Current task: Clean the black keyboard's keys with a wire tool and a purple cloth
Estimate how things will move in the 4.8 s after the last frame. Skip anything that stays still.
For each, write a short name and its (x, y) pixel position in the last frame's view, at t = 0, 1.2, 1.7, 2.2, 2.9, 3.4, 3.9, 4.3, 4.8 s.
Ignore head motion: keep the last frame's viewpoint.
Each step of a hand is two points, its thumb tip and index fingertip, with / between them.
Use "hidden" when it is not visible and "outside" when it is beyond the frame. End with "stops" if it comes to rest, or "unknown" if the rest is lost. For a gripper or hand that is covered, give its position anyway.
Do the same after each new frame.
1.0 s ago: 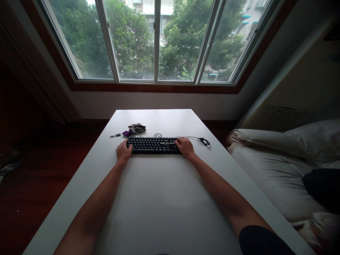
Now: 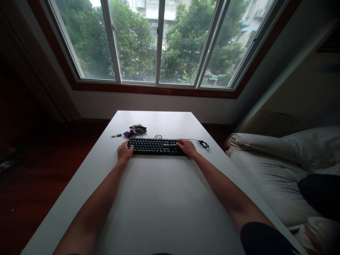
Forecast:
thin metal wire cleaning tool: (171, 145) (160, 144) (141, 142) (136, 143) (157, 144) (165, 145) (142, 145) (135, 145) (133, 146)
left hand: (132, 145)/(129, 141) (132, 145)/(129, 140) (130, 145)/(129, 140) (129, 146)/(128, 140) (130, 146)/(130, 142) (129, 146)/(129, 142) (129, 146)/(129, 141) (126, 146)/(129, 140) (125, 147)/(128, 141)
right hand: (178, 144)/(179, 145) (167, 143)/(168, 144) (147, 142)/(149, 142) (141, 143)/(144, 143) (163, 144)/(165, 145) (171, 143)/(175, 144) (148, 143)/(152, 145) (141, 145)/(142, 145) (140, 146)/(139, 146)

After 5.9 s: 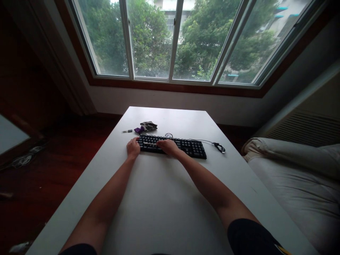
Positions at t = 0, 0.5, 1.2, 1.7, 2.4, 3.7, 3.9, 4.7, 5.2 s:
thin metal wire cleaning tool: (151, 145) (143, 142) (159, 146) (161, 147) (158, 146) (161, 145) (161, 145) (157, 146) (157, 145)
left hand: (136, 143)/(139, 138) (137, 143)/(139, 138) (139, 143)/(142, 140) (141, 143)/(143, 140) (148, 144)/(150, 142) (152, 147)/(155, 145) (152, 146)/(154, 145) (143, 146)/(147, 140) (144, 146)/(149, 141)
right hand: (157, 144)/(158, 145) (151, 144)/(147, 142) (169, 148)/(163, 146) (171, 149)/(168, 147) (168, 147)/(164, 146) (173, 146)/(167, 144) (172, 147)/(166, 144) (167, 149)/(161, 146) (170, 148)/(163, 145)

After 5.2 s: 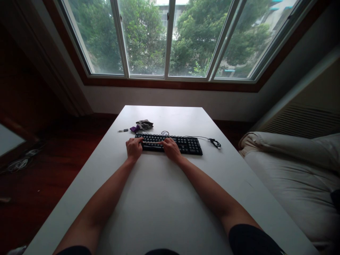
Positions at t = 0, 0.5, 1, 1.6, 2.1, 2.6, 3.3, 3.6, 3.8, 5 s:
thin metal wire cleaning tool: (151, 142) (151, 144) (144, 144) (149, 141) (143, 141) (144, 141) (147, 142) (145, 141) (148, 142) (159, 140)
left hand: (139, 144)/(144, 139) (137, 143)/(141, 139) (131, 142)/(134, 137) (132, 142)/(135, 138) (132, 143)/(135, 138) (132, 143)/(136, 137) (132, 143)/(136, 137) (132, 143)/(136, 138) (132, 143)/(136, 138) (141, 143)/(145, 142)
right hand: (164, 145)/(158, 143) (162, 147)/(156, 145) (155, 146)/(150, 145) (161, 141)/(157, 141) (153, 143)/(149, 142) (156, 142)/(152, 142) (159, 142)/(155, 142) (157, 143)/(154, 143) (159, 142)/(156, 142) (170, 136)/(170, 138)

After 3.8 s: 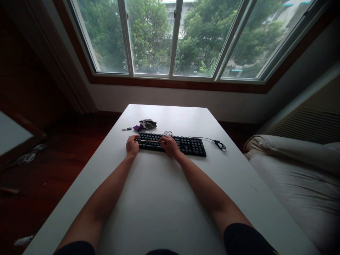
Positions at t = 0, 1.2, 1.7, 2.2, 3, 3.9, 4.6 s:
thin metal wire cleaning tool: (151, 141) (162, 140) (160, 141) (159, 141) (162, 143) (167, 141) (166, 144)
left hand: (135, 142)/(139, 137) (144, 143)/(148, 141) (147, 144)/(150, 143) (149, 145)/(152, 142) (149, 146)/(154, 142) (156, 151)/(160, 145) (157, 151)/(161, 146)
right hand: (162, 142)/(159, 142) (173, 136)/(173, 138) (172, 136)/(172, 139) (169, 136)/(171, 139) (169, 140)/(173, 142) (172, 141)/(177, 145) (171, 144)/(176, 147)

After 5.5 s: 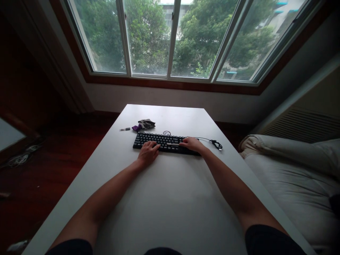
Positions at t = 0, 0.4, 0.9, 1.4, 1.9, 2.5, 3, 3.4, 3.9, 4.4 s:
thin metal wire cleaning tool: (174, 145) (167, 144) (174, 144) (177, 145) (180, 146) (185, 146) (193, 147) (197, 147) (198, 147) (204, 148)
right hand: (180, 144)/(185, 147) (172, 143)/(177, 145) (180, 144)/(185, 145) (183, 144)/(188, 146) (187, 145)/(192, 147) (192, 145)/(197, 146) (199, 146)/(204, 148) (203, 146)/(208, 148) (205, 146)/(209, 148) (212, 147)/(217, 150)

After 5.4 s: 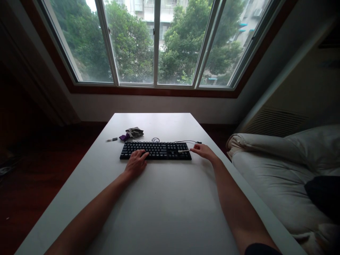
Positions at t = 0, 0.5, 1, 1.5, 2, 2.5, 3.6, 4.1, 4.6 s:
thin metal wire cleaning tool: (185, 151) (193, 154) (188, 154) (189, 154) (187, 153) (180, 153) (166, 154) (145, 153) (150, 153)
left hand: (145, 160)/(150, 153) (145, 160)/(150, 153) (145, 160)/(149, 153) (144, 160)/(150, 153) (145, 160)/(150, 153) (145, 160)/(149, 153) (122, 150)/(122, 146) (122, 150)/(122, 145) (117, 150)/(119, 147)
right hand: (190, 149)/(195, 151) (197, 152)/(204, 155) (194, 152)/(201, 154) (194, 152)/(201, 154) (193, 152)/(199, 154) (186, 151)/(191, 154) (172, 151)/(178, 154) (149, 151)/(156, 153) (155, 151)/(162, 153)

